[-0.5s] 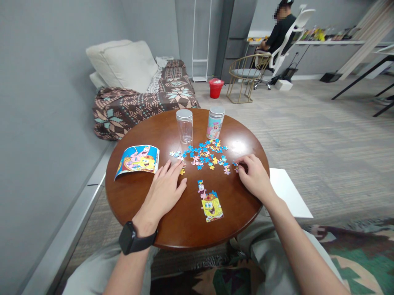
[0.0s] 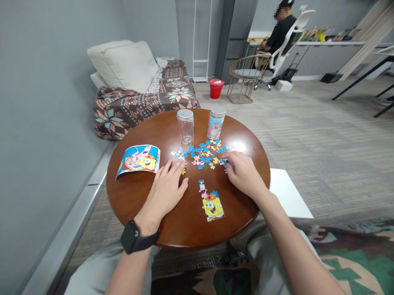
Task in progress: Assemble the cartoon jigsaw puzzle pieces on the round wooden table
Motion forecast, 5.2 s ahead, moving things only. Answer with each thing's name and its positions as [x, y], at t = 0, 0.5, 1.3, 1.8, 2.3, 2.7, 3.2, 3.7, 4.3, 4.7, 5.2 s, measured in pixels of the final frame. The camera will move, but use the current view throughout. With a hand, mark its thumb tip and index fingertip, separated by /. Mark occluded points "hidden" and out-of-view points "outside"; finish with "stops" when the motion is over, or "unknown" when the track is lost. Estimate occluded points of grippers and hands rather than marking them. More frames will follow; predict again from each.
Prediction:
blue jigsaw piece with pink edge: hidden hidden [205, 173] [210, 187] stops
left hand: [185, 177]/[185, 162] [185, 178]/[185, 163] [192, 184]/[196, 185] [200, 200]/[204, 189] [200, 199]/[204, 193] [201, 201]/[203, 194] [202, 200]/[204, 191] [200, 200]/[202, 190] [199, 194]/[199, 185] [197, 194]/[199, 185] [196, 192]/[198, 185]
right hand: [229, 164]/[220, 161] [203, 151]/[196, 150] [202, 172]/[201, 172] [206, 183]/[207, 186] [205, 186]/[207, 188] [206, 186]/[207, 189] [204, 185]/[207, 187] [240, 153]/[235, 152] [215, 170]/[205, 164] [234, 156]/[226, 154] [229, 159]/[222, 156]

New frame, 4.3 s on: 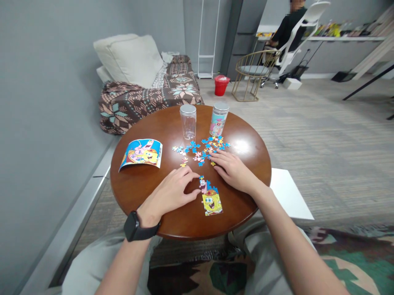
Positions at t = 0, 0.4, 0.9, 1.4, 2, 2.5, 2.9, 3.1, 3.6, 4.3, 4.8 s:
right hand: [216, 166]/[206, 160] [235, 153]/[228, 151] [230, 156]/[224, 153] [225, 152]/[218, 146] [218, 147]/[214, 144] [218, 147]/[215, 142] [225, 144]/[217, 139] [225, 145]/[217, 143] [215, 150]/[204, 144] [203, 153]/[196, 148] [200, 154]/[196, 154]

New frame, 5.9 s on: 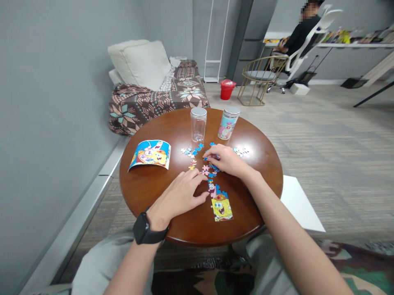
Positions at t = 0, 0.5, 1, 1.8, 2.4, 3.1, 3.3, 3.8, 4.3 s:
solid blue jigsaw piece: [206, 159] [207, 157] [209, 153] [223, 180] [226, 182] [222, 182] [214, 181] [206, 179] [196, 176]
left hand: [206, 192]/[208, 183] [206, 192]/[207, 184] [205, 192]/[206, 184] [206, 191]/[207, 184] [206, 191]/[207, 183] [206, 191]/[208, 184] [210, 191]/[208, 186] [206, 184]/[204, 180] [198, 180]/[193, 178]
right hand: [208, 159]/[203, 160] [207, 158]/[205, 154] [208, 157]/[208, 152] [222, 181]/[222, 178] [223, 182]/[219, 176] [219, 181]/[220, 175] [212, 181]/[213, 174] [206, 175]/[207, 173] [218, 162]/[213, 162]

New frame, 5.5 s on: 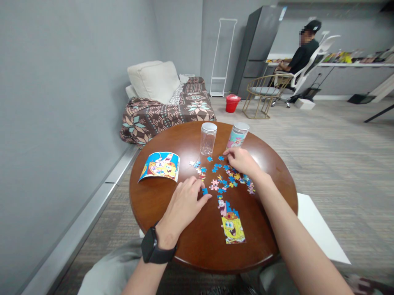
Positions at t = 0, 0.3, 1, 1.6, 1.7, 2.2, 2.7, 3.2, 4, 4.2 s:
left hand: [208, 195]/[203, 192] [208, 195]/[203, 193] [199, 187]/[205, 178] [201, 188]/[205, 180] [198, 186]/[203, 179] [196, 185]/[203, 181] [204, 186]/[202, 177] [205, 186]/[200, 180] [201, 186]/[201, 181] [202, 185]/[201, 181]
right hand: [230, 155]/[222, 156] [223, 161]/[220, 159] [207, 168]/[196, 172] [204, 168]/[194, 168] [206, 167]/[197, 169] [275, 185]/[267, 188] [256, 188]/[250, 172] [252, 165]/[244, 157] [248, 181]/[244, 167] [248, 187]/[244, 168]

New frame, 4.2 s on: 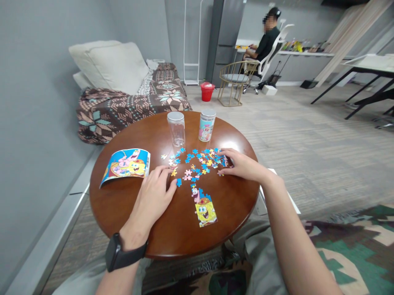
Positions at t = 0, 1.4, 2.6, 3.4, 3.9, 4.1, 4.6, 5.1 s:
blue jigsaw edge piece: hidden [203, 156] [203, 177] [206, 186] [206, 195] stops
left hand: [175, 179]/[174, 174] [175, 181]/[175, 174] [181, 184]/[186, 181] [194, 207]/[201, 204] [194, 208]/[201, 203] [195, 209]/[201, 204] [195, 209]/[201, 205] [176, 182]/[177, 176]
right hand: [220, 172]/[215, 155] [204, 158]/[198, 155] [200, 177]/[202, 170] [204, 186]/[207, 185] [203, 192]/[206, 194] [203, 192]/[206, 193] [201, 193]/[207, 192] [201, 182]/[205, 187]

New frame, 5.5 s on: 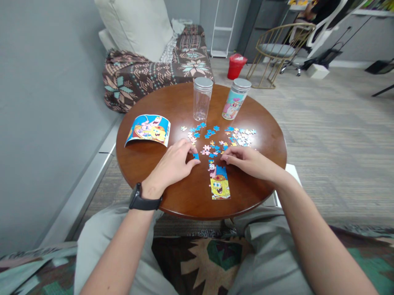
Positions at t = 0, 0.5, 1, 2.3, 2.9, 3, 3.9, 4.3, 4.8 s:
solid blue jigsaw piece: [196, 156] [204, 158] [220, 163] stops
left hand: [198, 159]/[195, 156] [204, 158]/[202, 157] [209, 179]/[215, 176] [210, 182]/[214, 175] [210, 183]/[215, 176] [211, 183]/[214, 176] [208, 181]/[214, 175] [208, 178]/[214, 173] [204, 167]/[210, 159]
right hand: [219, 160]/[221, 164] [203, 160]/[204, 162] [219, 161]/[222, 163] [217, 161]/[225, 163] [221, 164]/[226, 165] [220, 165]/[226, 165] [259, 122]/[252, 134] [276, 123]/[266, 131] [275, 125]/[264, 132]

